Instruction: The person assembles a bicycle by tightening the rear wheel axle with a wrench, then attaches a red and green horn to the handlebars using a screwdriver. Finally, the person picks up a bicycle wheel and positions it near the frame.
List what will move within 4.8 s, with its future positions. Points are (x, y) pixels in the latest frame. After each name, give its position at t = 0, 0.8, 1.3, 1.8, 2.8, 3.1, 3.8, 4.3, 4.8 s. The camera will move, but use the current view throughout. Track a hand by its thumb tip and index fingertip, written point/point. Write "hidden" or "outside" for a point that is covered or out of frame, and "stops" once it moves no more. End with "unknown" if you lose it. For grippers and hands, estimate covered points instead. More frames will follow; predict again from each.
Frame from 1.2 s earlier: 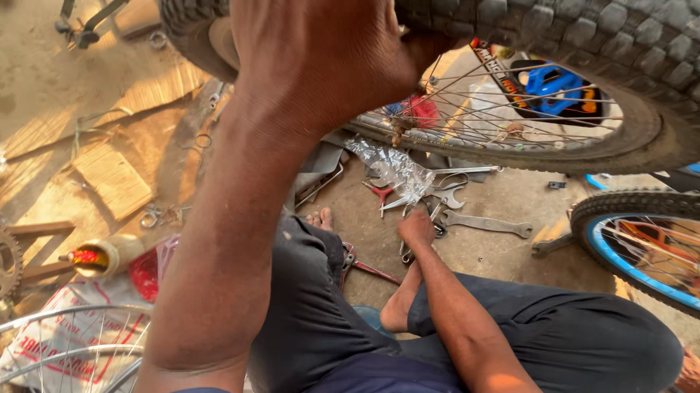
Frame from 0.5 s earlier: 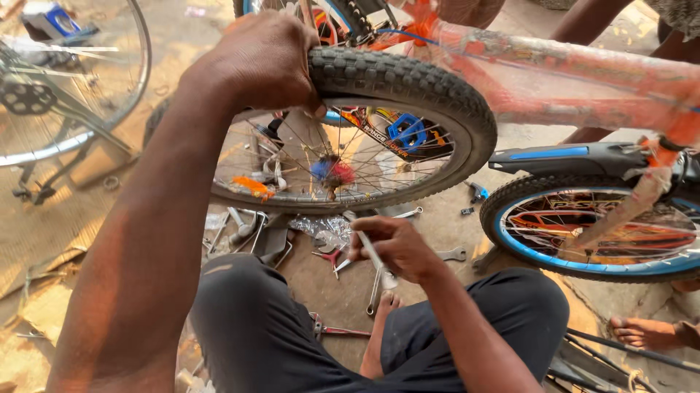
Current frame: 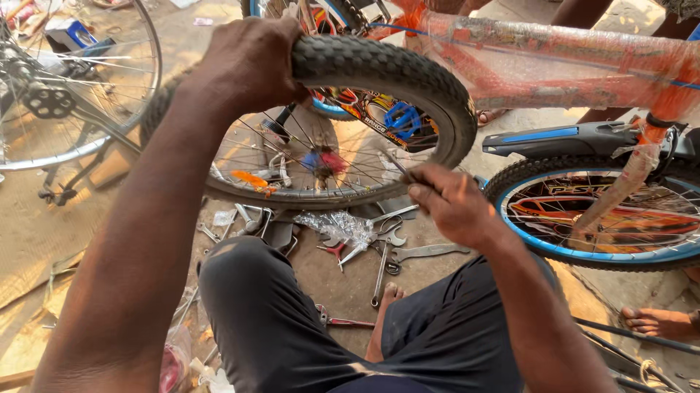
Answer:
bicycle wheel with knobby black tire and red-blue hub decoration: (313, 127) (330, 138) (334, 131) hidden (309, 154) (311, 152) (307, 158) (326, 143) (334, 147)
slim flat metal wrench: (401, 171) (397, 143) (394, 123) (386, 118) hidden hidden hidden (400, 129) (380, 124)
left hand: (306, 101)/(300, 54) (368, 128)/(360, 87) (364, 113)/(355, 72) unknown
right hand: (412, 190)/(405, 185) (431, 110)/(432, 103) (391, 136)/(392, 147) (380, 133)/(378, 119) (387, 201)/(393, 182) (375, 213)/(375, 196) (355, 166)/(358, 157) (393, 181)/(401, 189) (377, 200)/(376, 194)

